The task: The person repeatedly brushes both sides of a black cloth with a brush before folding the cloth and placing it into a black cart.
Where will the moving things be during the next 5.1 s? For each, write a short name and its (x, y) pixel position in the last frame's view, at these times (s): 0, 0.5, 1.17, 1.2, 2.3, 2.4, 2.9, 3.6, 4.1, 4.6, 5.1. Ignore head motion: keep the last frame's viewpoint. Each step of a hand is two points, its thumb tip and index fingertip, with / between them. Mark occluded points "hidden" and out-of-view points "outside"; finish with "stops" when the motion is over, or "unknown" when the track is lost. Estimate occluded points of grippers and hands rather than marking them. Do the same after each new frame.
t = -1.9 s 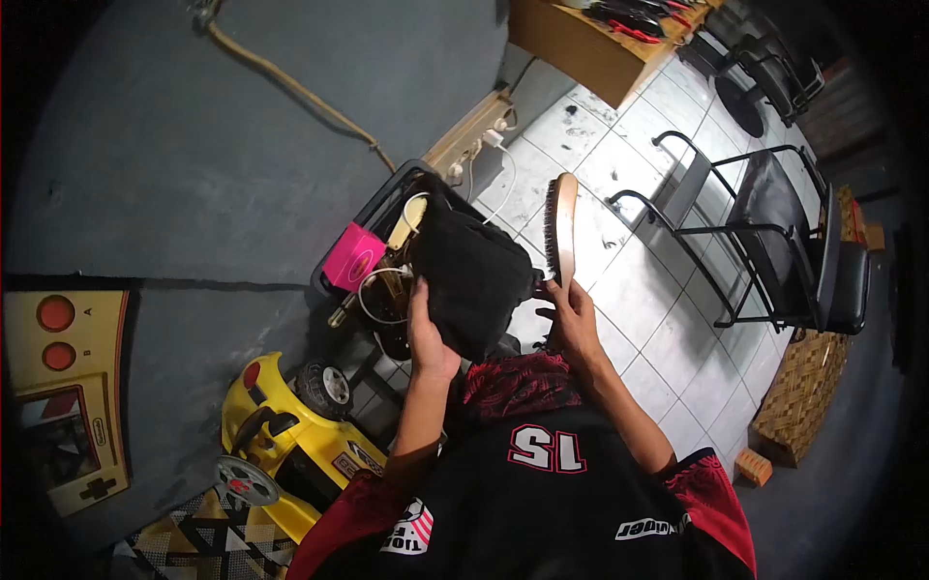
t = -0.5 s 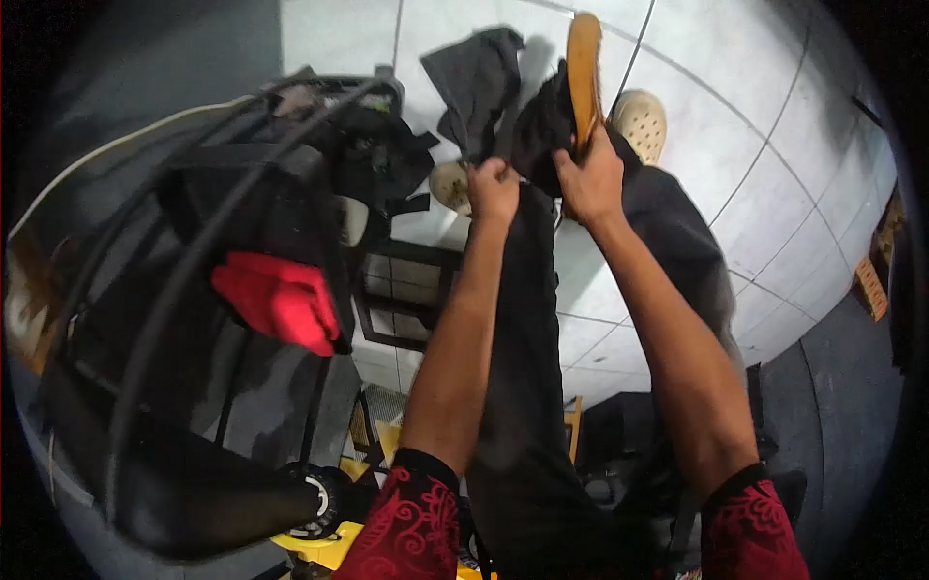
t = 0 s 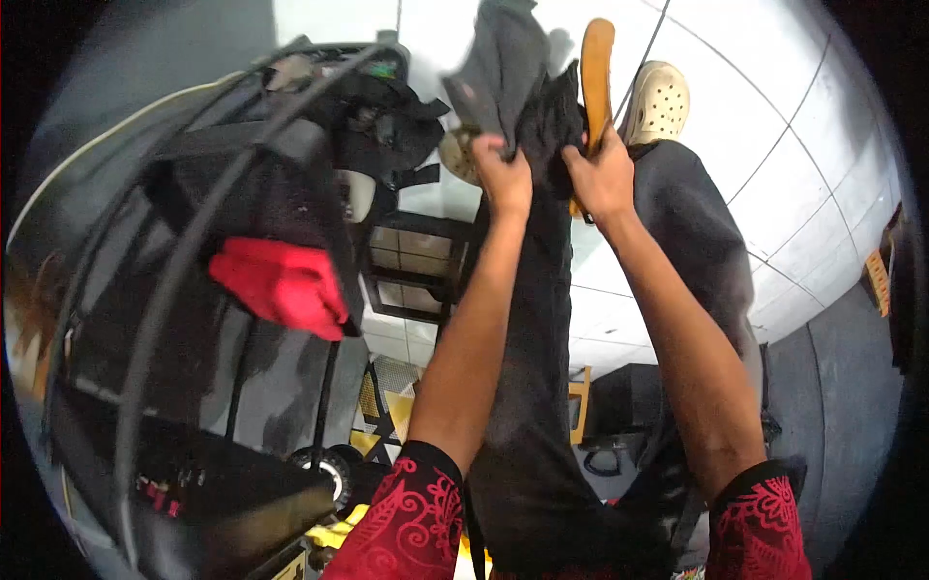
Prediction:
black cloth: (552, 123) outside hidden hidden hidden hidden hidden hidden hidden hidden hidden
dark gray cloth: (498, 72) (506, 477) (152, 556) (148, 543) (143, 552) stops
left hand: (516, 144)/(497, 137) outside outside outside unknown
right hand: (570, 149)/(590, 139) outside unknown

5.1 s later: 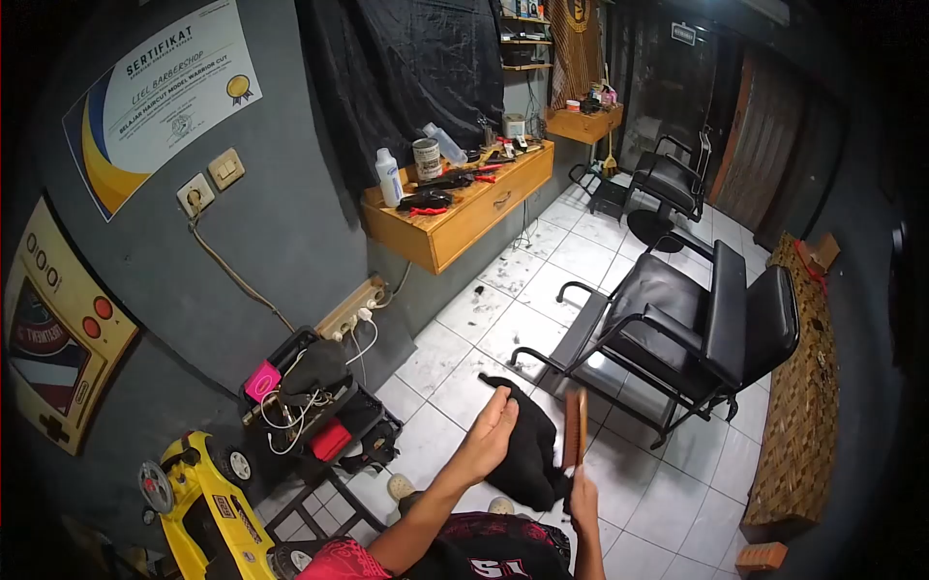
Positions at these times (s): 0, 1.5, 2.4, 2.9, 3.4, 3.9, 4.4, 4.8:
wooden hand brush: (575, 435) (555, 443) (536, 413) (527, 501) (469, 451) (567, 419) (543, 498) (547, 420)
black cloth: (528, 447) (481, 447) (492, 447) (445, 448) (478, 461) (497, 445) (451, 431) (498, 429)
left hand: (516, 399)/(524, 403) (436, 410)/(443, 398) (468, 395)/(474, 393) (369, 389)/(365, 364) (434, 396)/(436, 381) (474, 409)/(472, 387) (390, 374)/(377, 351) (517, 425)/(485, 366)
right hand: (581, 468)/(570, 489) (562, 472)/(545, 494) (537, 459)/(521, 469) (531, 507)/(536, 518) (491, 482)/(492, 480) (567, 458)/(550, 477) (544, 510)/(548, 514) (534, 470)/(523, 479)

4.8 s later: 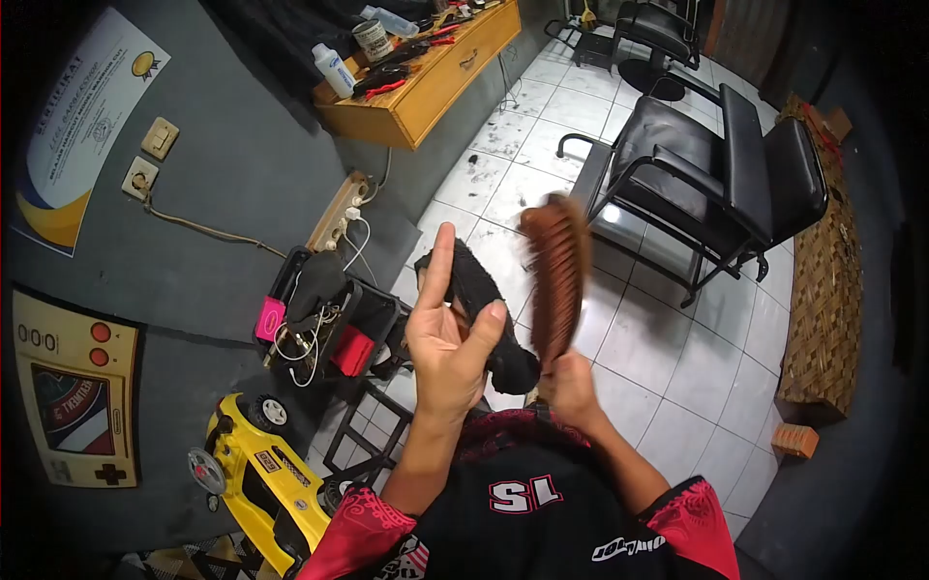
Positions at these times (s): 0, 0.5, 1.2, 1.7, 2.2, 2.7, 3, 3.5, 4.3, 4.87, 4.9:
wooden hand brush: (557, 287) (562, 336) (566, 357) (514, 361) (546, 269) (545, 359) (497, 269) (545, 355) (554, 340) (521, 364) (531, 367)
black cloth: (483, 312) (441, 332) (448, 321) (411, 282) (451, 295) (389, 312) (421, 307) (375, 335) (410, 325) (376, 350) (378, 353)
left hand: (507, 303)/(452, 230) (429, 326)/(346, 249) (426, 323)/(335, 238) (426, 325)/(338, 226) (455, 296)/(362, 250) (327, 298)/(275, 268) (404, 295)/(333, 278) (316, 327)/(265, 279) (375, 340)/(315, 239) (349, 353)/(257, 260) (345, 353)/(257, 263)
right hand: (551, 353)/(541, 364) (571, 356)/(574, 379) (572, 372)/(581, 390) (523, 367)/(528, 357) (556, 333)/(540, 360) (551, 372)/(563, 381) (508, 337)/(499, 358) (556, 368)/(568, 389) (569, 361)/(575, 386) (538, 381)/(551, 389) (543, 382)/(557, 393)

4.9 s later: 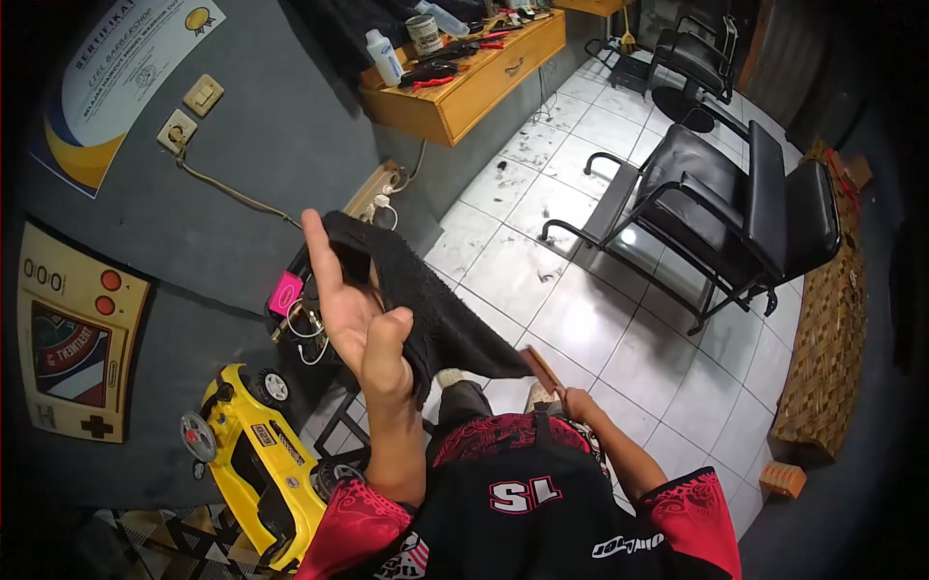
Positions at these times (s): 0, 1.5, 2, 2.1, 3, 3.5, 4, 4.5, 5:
wooden hand brush: (543, 371) (555, 372) (546, 309) (523, 330) (541, 353) (559, 304) (574, 332) (530, 358) (573, 295)
black cloth: (436, 316) (503, 326) (536, 279) (533, 310) (504, 332) (529, 322) (531, 334) (512, 330) (525, 335)
left hand: (406, 311)/(321, 213) (486, 343)/(425, 222) (569, 318)/(529, 262) (540, 311)/(489, 249) (474, 299)/(459, 275) (529, 313)/(529, 278) (503, 327)/(506, 303) (493, 298)/(458, 322) (504, 311)/(492, 294)
right hand: (553, 387)/(565, 400) (569, 393)/(575, 397) (557, 364)/(553, 361) (542, 370)/(550, 371) (556, 383)/(558, 381) (561, 360)/(549, 369) (585, 357)/(582, 380) (556, 383)/(561, 382) (582, 355)/(565, 370)

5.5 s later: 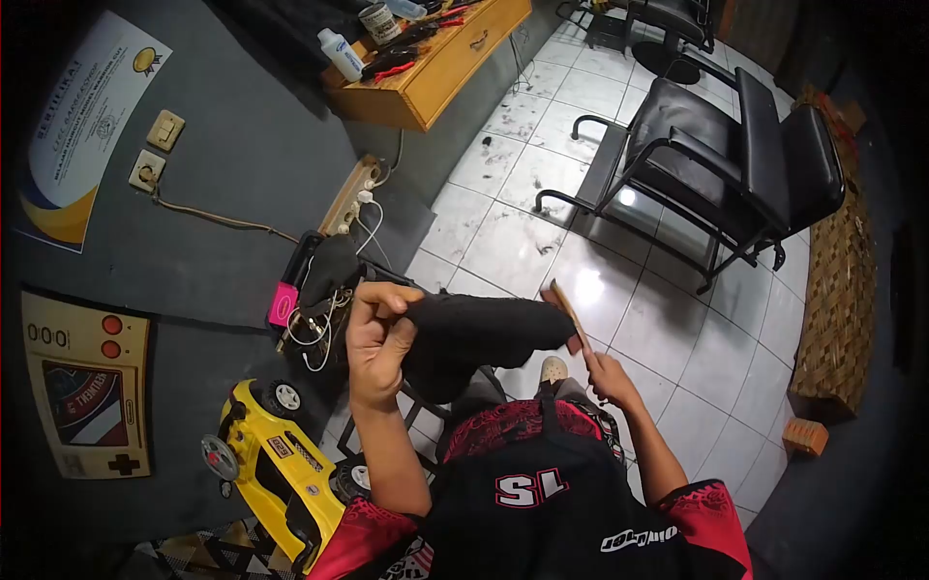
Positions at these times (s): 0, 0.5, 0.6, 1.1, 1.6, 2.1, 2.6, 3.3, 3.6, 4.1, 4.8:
wooden hand brush: (569, 319) (520, 353) (546, 356) (487, 342) (556, 274) (571, 367) (466, 312) (464, 330) (544, 360) (461, 283) (463, 295)
black cloth: (472, 333) (458, 350) (459, 343) (445, 346) (468, 321) (400, 324) (453, 355) (481, 337) (403, 334) (436, 377) (305, 379)
left hand: (416, 323)/(395, 307) (413, 286)/(405, 287) (403, 282)/(394, 284) (404, 294)/(389, 299) (427, 288)/(436, 288) (305, 312)/(296, 273) (417, 316)/(392, 251) (462, 345)/(411, 283) (378, 364)/(325, 304) (409, 363)/(420, 357) (287, 344)/(305, 340)
right hand: (588, 347)/(590, 373) (547, 374)/(558, 379) (563, 370)/(575, 381) (529, 374)/(528, 378) (575, 331)/(575, 345) (577, 377)/(589, 390) (500, 354)/(508, 350) (506, 370)/(510, 367) (550, 372)/(560, 384) (476, 340)/(477, 345) (438, 385)/(443, 376)

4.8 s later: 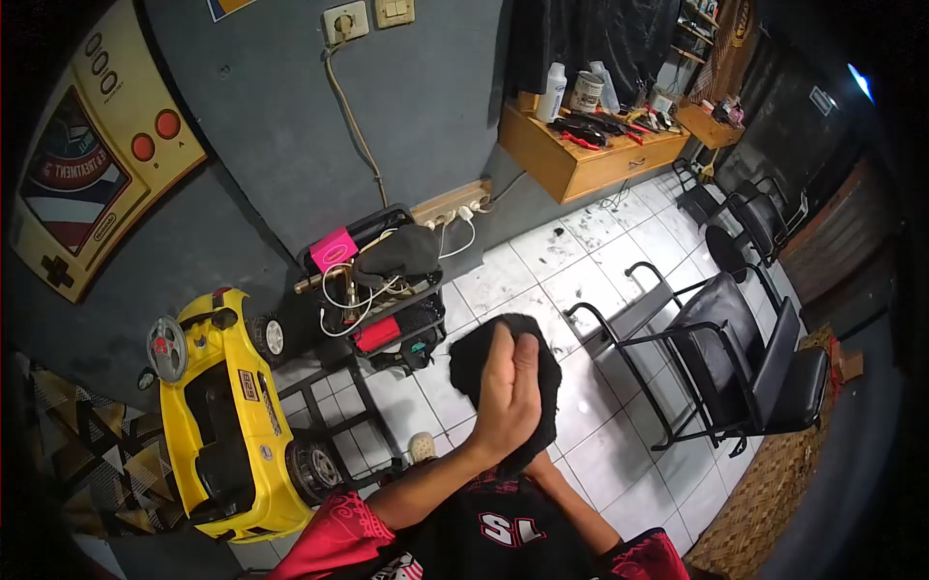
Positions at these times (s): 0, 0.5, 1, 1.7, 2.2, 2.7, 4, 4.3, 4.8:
wooden hand brush: (573, 365) (573, 373) (514, 443) (504, 450) (517, 369) (508, 429) (471, 445) (512, 410) (467, 431)
black cloth: (511, 380) (491, 381) (453, 362) (448, 356) (465, 367) (412, 359) (432, 331) (403, 332) (410, 324)
left hand: (526, 338)/(530, 343) (487, 337)/(493, 351) (420, 279)/(433, 273) (396, 272)/(418, 281) (431, 323)/(446, 316) (342, 294)/(365, 293) (358, 297)/(386, 300) (307, 302)/(328, 290) (348, 300)/(367, 299)
right hand: (506, 426)/(499, 419) (573, 417)/(555, 433) (519, 454)/(526, 461) (504, 449)/(511, 456) (511, 428)/(493, 431) (521, 448)/(529, 467) (466, 442)/(475, 438) (520, 439)/(519, 451) (481, 448)/(488, 450)

